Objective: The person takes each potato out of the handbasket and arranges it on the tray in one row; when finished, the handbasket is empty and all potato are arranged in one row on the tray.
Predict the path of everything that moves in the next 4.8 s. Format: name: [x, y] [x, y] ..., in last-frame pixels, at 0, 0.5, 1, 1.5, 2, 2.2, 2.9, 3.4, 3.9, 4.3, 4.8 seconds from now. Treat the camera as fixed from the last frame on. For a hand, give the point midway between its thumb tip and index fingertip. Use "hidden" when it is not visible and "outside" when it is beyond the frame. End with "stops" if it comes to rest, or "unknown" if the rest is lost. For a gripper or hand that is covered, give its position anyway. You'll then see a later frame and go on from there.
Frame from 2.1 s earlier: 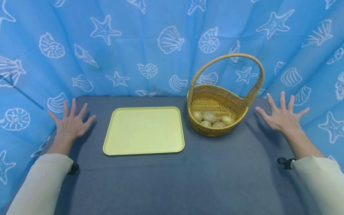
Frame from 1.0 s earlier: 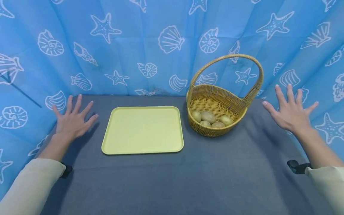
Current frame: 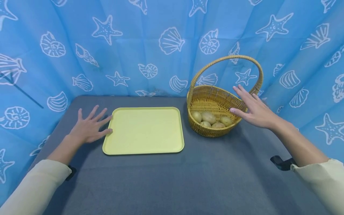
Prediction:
round yellowish potato: [227, 121] [227, 121] [227, 121] [225, 120] [225, 120] [225, 120] [219, 114] [198, 118] [161, 131] [136, 142] [115, 144]
right hand: [236, 97] [229, 112] [228, 116] [225, 119] [225, 119] [225, 119] [220, 112] [199, 117] [161, 131] [137, 141] [115, 143]

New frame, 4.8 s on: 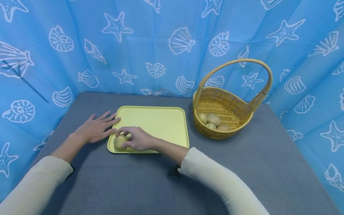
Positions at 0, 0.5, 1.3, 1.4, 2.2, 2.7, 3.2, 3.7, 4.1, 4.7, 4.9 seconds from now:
right hand: [121, 142] [121, 141] [136, 143] [145, 142] [218, 112] [221, 115] [218, 116] [215, 117] [214, 117] [217, 114] [216, 113]

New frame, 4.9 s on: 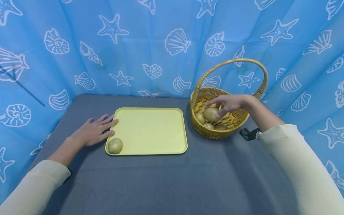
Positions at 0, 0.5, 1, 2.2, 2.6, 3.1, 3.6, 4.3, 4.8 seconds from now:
large oval potato: [212, 114] [199, 119] [171, 136] [132, 146] stops
right hand: [213, 113] [201, 118] [171, 136] [137, 142] [137, 142] [150, 138] [188, 119] [221, 118] [225, 124]

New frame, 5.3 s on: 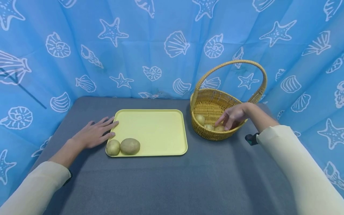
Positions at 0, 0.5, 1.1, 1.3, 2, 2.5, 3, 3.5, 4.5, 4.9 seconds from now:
brown oblong potato: [220, 128] [220, 128] [221, 126] [219, 124] [205, 125] [182, 139] [162, 144] [149, 146] stops
right hand: [223, 128] [223, 130] [223, 126] [221, 123] [207, 124] [185, 138] [165, 143] [154, 145] [180, 130] [204, 118]

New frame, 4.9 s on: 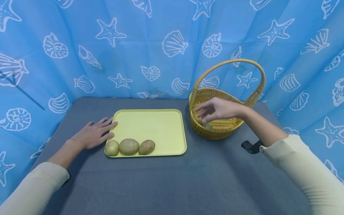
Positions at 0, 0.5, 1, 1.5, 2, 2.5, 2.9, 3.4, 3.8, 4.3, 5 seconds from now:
small round pale potato: [208, 127] [208, 127] [208, 127] [207, 126] [207, 126] [209, 125] [208, 121] [192, 121] [178, 133] [166, 145] [159, 147]
right hand: [202, 118] [214, 123] [212, 126] [210, 128] [211, 128] [212, 125] [211, 120] [196, 120] [182, 132] [169, 145] [164, 146]

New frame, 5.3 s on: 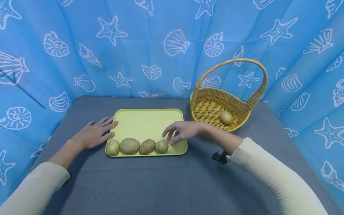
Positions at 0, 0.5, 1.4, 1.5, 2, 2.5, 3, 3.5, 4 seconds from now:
smooth yellow potato: [226, 118] [226, 118] [226, 118] [226, 118] [227, 120] [222, 120] [220, 121] [220, 118] [208, 126]
right hand: [170, 141] [196, 118] [225, 112] [226, 112] [227, 116] [224, 117] [223, 118] [220, 113] [208, 115]

